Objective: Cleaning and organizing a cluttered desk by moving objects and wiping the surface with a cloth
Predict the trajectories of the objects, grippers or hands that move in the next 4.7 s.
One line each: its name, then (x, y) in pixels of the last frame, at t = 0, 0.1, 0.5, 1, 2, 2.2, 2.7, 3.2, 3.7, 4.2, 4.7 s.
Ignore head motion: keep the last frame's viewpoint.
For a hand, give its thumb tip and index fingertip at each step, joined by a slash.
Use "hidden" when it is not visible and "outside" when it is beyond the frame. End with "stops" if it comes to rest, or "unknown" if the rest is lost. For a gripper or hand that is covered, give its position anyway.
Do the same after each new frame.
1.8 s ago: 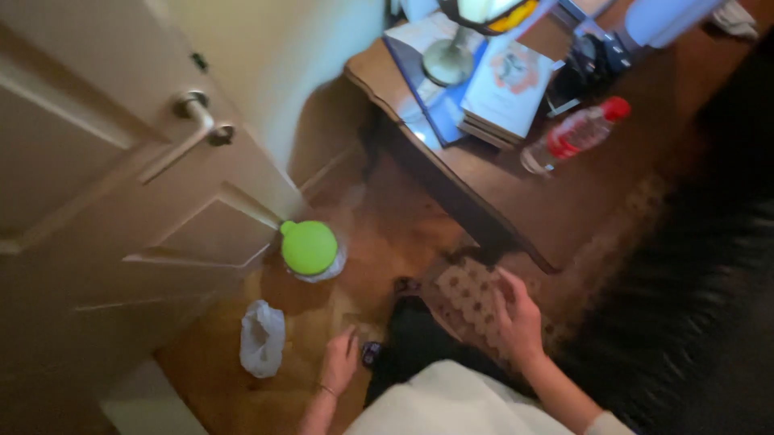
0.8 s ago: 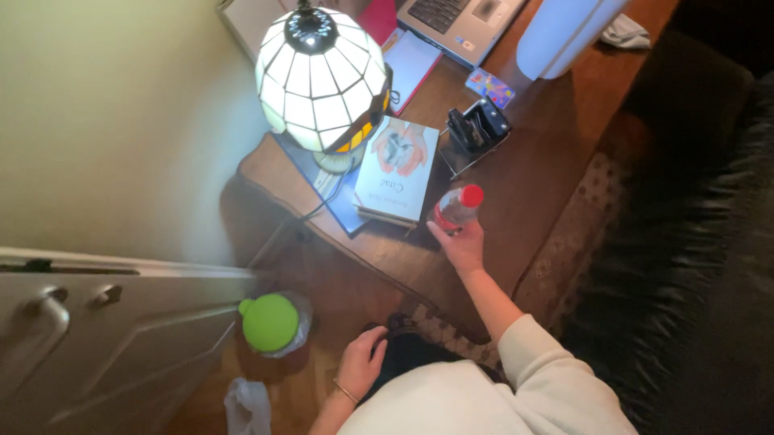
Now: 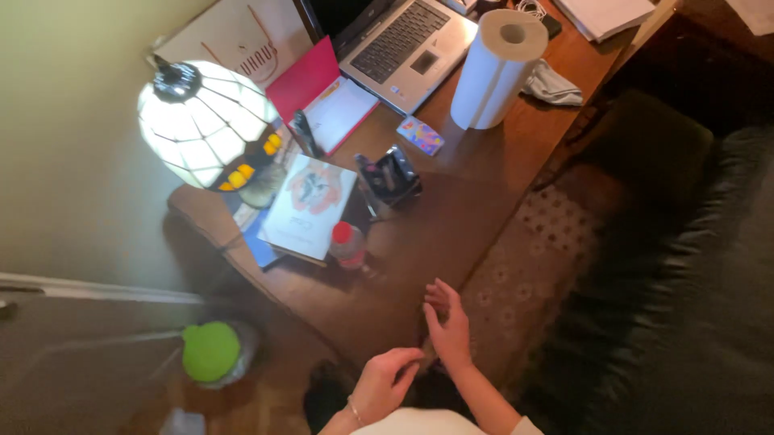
paper towel roll: (497, 70) (497, 70) (497, 70) (497, 70) (482, 77) (483, 81) (504, 67) (512, 63) (507, 128) (442, 245) (419, 260)
left hand: (416, 367)/(422, 359) (460, 360)/(465, 354) (525, 298)/(526, 287) (516, 127)/(480, 95) (466, 90)/(463, 79) (470, 94)/(467, 84) (519, 77)/(495, 68) (546, 40)/(504, 47) (532, 114)/(501, 113) (461, 241)/(430, 236) (428, 260)/(397, 263)
right hand: (427, 307)/(437, 284) (465, 318)/(469, 297) (557, 307)/(552, 293) (586, 150)/(590, 128) (536, 71)/(525, 40) (529, 73)/(522, 37) (558, 33)/outside (553, 27)/(545, 26) (603, 86)/(576, 75) (563, 144)/(544, 149) (538, 162)/(523, 165)

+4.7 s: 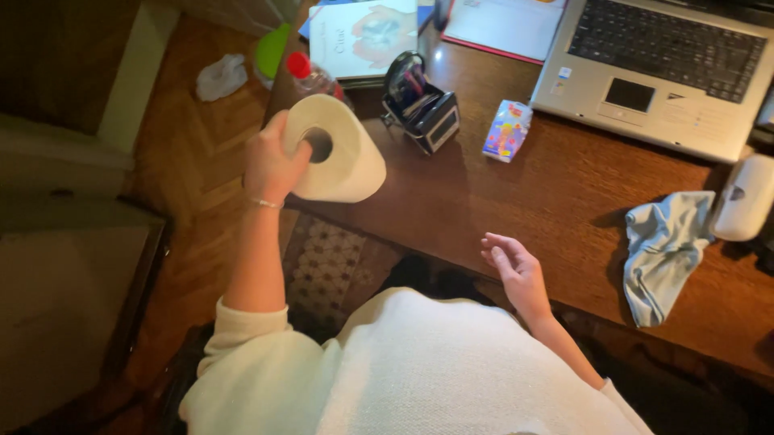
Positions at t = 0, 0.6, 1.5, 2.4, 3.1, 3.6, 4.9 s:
paper towel roll: (334, 151) (315, 167) stops
black pen holder with clock: (421, 106) (421, 106) (432, 95) (426, 102) stops
light blue cloth: (663, 251) (663, 251) (663, 251) (673, 226) (703, 285) (601, 167) (536, 258)
left hand: (305, 143)/(291, 113) (433, 126)/(389, 108) (448, 86)/(405, 90) (556, 150)/(559, 132) (610, 204)/(622, 192) (564, 202)/(572, 186) (446, 250)/(450, 238)
right hand: (495, 249)/(487, 233) (465, 200)/(461, 184) (498, 150)/(504, 122) (648, 235)/(686, 217) (692, 286)/(727, 270) (579, 172)/(621, 144) (531, 271)/(533, 254)

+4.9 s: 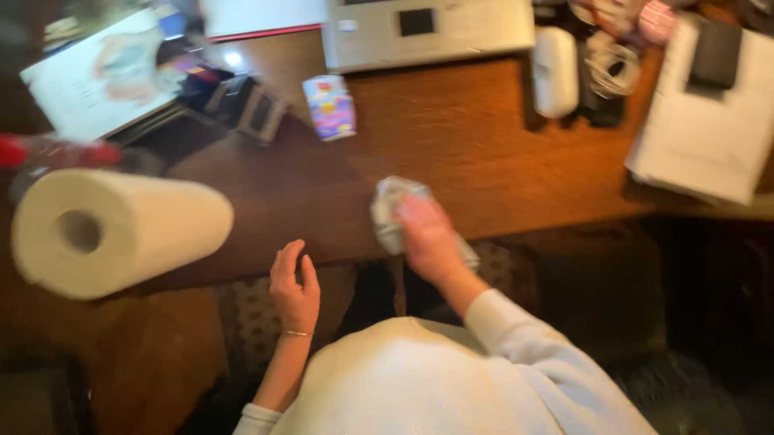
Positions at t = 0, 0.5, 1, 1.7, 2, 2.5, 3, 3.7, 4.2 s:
light blue cloth: (409, 215) (594, 174) (517, 212) (511, 170) stops
left hand: (306, 257)/(303, 244) (431, 243)/(435, 228) (584, 213)/(595, 200) (667, 145)/(655, 115) (700, 97)/(678, 64) (700, 77)/(697, 40) (666, 100)/(656, 81) (672, 96)/(660, 74) (658, 127)/(671, 100)
right hand: (404, 231)/(396, 216) (587, 185)/(599, 166) (516, 222)/(515, 218) outside outside outside (773, 121)/outside (765, 122)/(767, 120) (772, 97)/outside

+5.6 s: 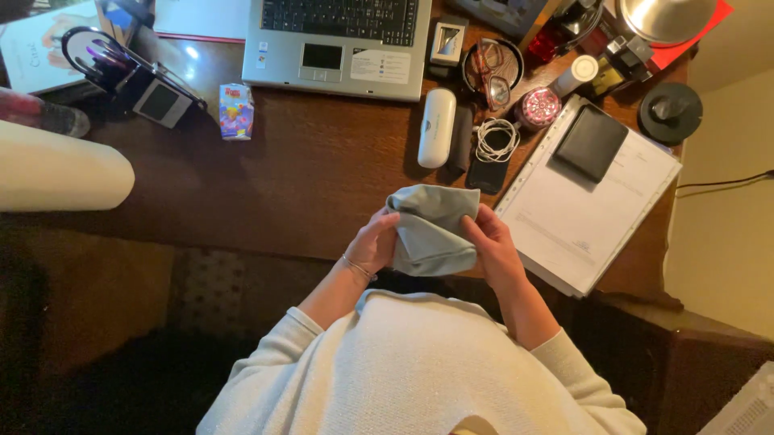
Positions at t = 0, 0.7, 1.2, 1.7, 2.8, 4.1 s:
light blue cloth: (433, 230) (433, 217) (380, 215) (304, 131) (255, 237) (356, 129)
left hand: (403, 213)/(411, 195) (392, 207)/(398, 210) (389, 224)/(377, 206) (322, 137)/(307, 114) (235, 227)/(236, 241) (311, 183)/(314, 176)
right hand: (460, 218)/(457, 208) (482, 204)/(478, 196) (416, 265)/(410, 247) (402, 259)/(395, 250) (342, 269)/(338, 261) (337, 154)/(342, 115)

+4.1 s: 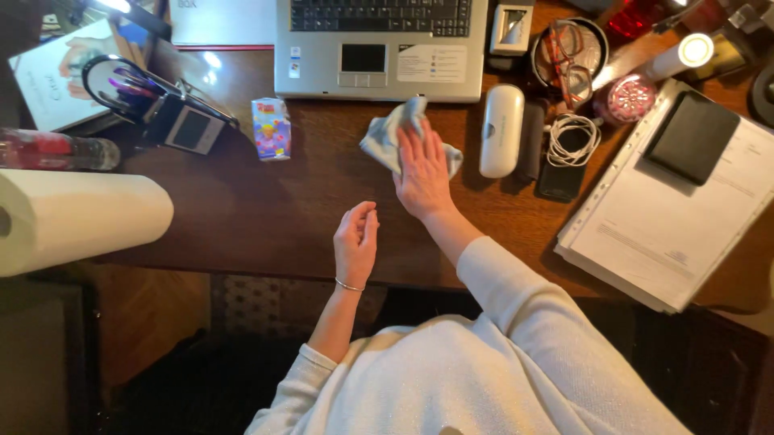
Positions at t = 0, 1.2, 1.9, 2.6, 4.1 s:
light blue cloth: (406, 141) (368, 20) outside outside (407, 78)
left hand: (371, 215)/(373, 206) (327, 98)/(267, 47) (323, 95)/(262, 42) (321, 94)/(259, 44) (323, 98)/(256, 44)
right hand: (393, 176)/(398, 134) (362, 50)/(346, 18) outside outside (395, 110)/(388, 63)

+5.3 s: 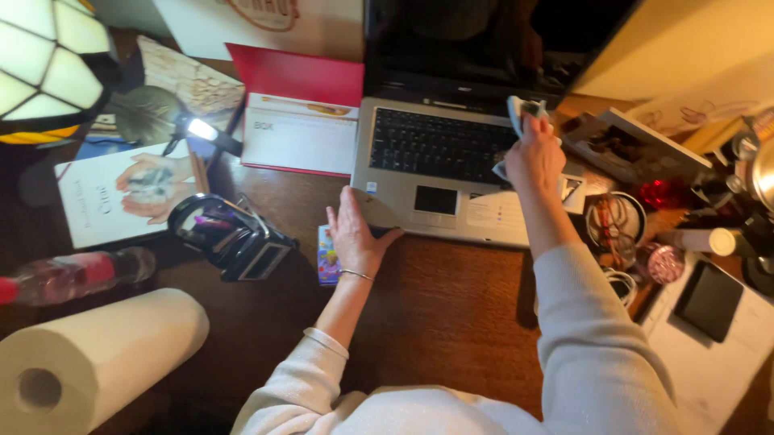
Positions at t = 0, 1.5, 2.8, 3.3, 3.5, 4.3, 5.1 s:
light blue cloth: (526, 133) (445, 209) (486, 292) (490, 303) stops
red-framed eyeglasses: (610, 232) (610, 232) (610, 232) (610, 232) (616, 222) (578, 257) (502, 206)
left hand: (401, 235)/(346, 185) (401, 238)/(347, 189) (408, 246)/(360, 194) (464, 282)/(447, 249) (512, 303)/(507, 271) (601, 269)/(586, 261) (504, 213)/(513, 201)
right hand: (515, 147)/(518, 128) (439, 236)/(425, 199) (463, 309)/(475, 277) (614, 268)/(653, 259) (610, 257)/(654, 239) (597, 312)/(628, 283) (555, 356)/(560, 332)

